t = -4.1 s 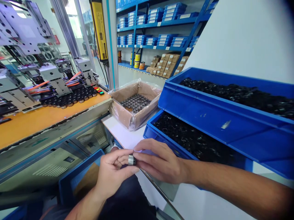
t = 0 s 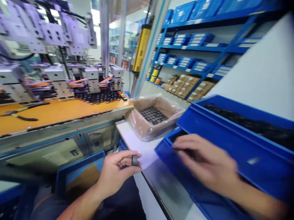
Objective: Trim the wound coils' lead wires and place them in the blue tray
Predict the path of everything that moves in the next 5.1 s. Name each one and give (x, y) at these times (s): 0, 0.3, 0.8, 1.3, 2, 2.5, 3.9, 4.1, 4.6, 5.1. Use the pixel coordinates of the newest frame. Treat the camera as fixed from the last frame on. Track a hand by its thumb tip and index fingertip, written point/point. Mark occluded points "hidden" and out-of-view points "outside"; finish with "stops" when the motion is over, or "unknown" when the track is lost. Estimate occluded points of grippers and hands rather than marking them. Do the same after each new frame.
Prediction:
silver metal stator core: (135, 160) (150, 170) (151, 166) (156, 170) (156, 166) (156, 168) hidden hidden hidden hidden
black plastic end cap: (132, 160) (147, 169) (149, 166) hidden hidden hidden hidden hidden hidden hidden
black plastic end cap: hidden (157, 170) (157, 168) (156, 166) (155, 162) (156, 165) hidden hidden hidden hidden
black-handled wire cutters: (21, 114) (21, 114) (21, 114) (21, 114) (21, 114) (21, 114) (21, 114) (21, 114) (21, 114) outside
left hand: (142, 170)/(140, 156) (157, 183)/(155, 165) (157, 179)/(155, 159) (162, 180)/(158, 160) (148, 162)/(153, 153) (151, 170)/(155, 163) outside (8, 142)/(1, 135) (26, 147)/(17, 142) outside

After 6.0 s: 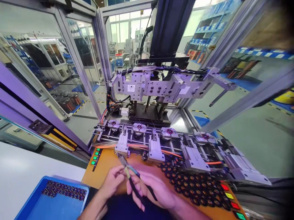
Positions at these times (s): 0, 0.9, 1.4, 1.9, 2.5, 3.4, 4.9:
black-handled wire cutters: (133, 177) (126, 121) (124, 122) (136, 117) (155, 124) (181, 121) (253, 127)
left hand: (125, 176)/(130, 170) (119, 174)/(119, 172) (119, 174)/(119, 172) (118, 174)/(118, 173) stops
right hand: (138, 172)/(128, 184) (114, 123)/(116, 124) (114, 123)/(116, 124) (124, 119)/(130, 121) (144, 125)/(147, 126) (167, 121)/(174, 127) (226, 129)/(237, 132)

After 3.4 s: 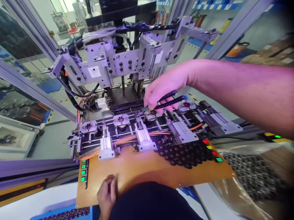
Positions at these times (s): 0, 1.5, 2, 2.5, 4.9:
black-handled wire cutters: (163, 103) (226, 85) (224, 89) (204, 123) (140, 168)
copper-wound stator coil: (88, 126) (88, 126) (88, 126) (88, 126) (80, 196)
copper-wound stator coil: (121, 119) (121, 119) (121, 119) (121, 119) (129, 170)
right hand: (148, 110)/(157, 113) (206, 95)/(216, 95) (204, 100)/(211, 96) (235, 132)/(206, 122) (137, 187)/(133, 185)

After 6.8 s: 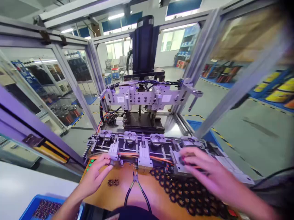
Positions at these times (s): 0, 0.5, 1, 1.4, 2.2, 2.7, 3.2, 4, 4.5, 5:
copper-wound stator coil: (112, 162) (109, 190) (110, 186) stops
copper-wound stator coil: (182, 160) (117, 188) stops
unwound black-capped stator: hidden hidden (184, 200) (162, 199) (117, 175) (106, 134) (107, 132) stops
left hand: (112, 165)/(115, 169) (109, 193)/(110, 192) (110, 195)/(110, 188) (130, 200)/(133, 193) (111, 195)/(110, 182) (105, 184)/(104, 176) (107, 183)/(106, 176) (97, 170)/(97, 162) (111, 139)/(110, 133) (119, 173)/(118, 158)
right hand: (184, 164)/(180, 163) (118, 195)/(117, 196) (179, 207)/(176, 200) (166, 204)/(161, 202) (119, 173)/(117, 177) (103, 136)/(103, 133) (104, 136)/(105, 133) (120, 141)/(109, 135) (199, 214)/(192, 196) (180, 201)/(175, 199)

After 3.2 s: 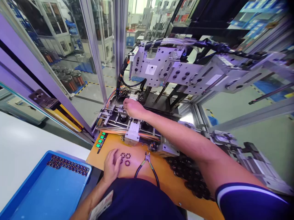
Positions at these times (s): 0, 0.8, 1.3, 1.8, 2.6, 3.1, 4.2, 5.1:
unwound black-capped stator: hidden hidden hidden (205, 186) (167, 122) (156, 113) stops
left hand: (119, 156)/(117, 149) (112, 145)/(112, 137) (131, 115)/(128, 108) (146, 156)/(147, 140) (125, 157)/(123, 147) (118, 154)/(115, 146) (119, 155)/(117, 146) (178, 151)/(181, 133)
right hand: (121, 111)/(121, 107) (152, 121)/(139, 111) (227, 206)/(226, 192) (198, 188)/(191, 184) (164, 126)/(158, 128) (156, 115)/(153, 118) (176, 125)/(163, 115) (208, 196)/(202, 191)

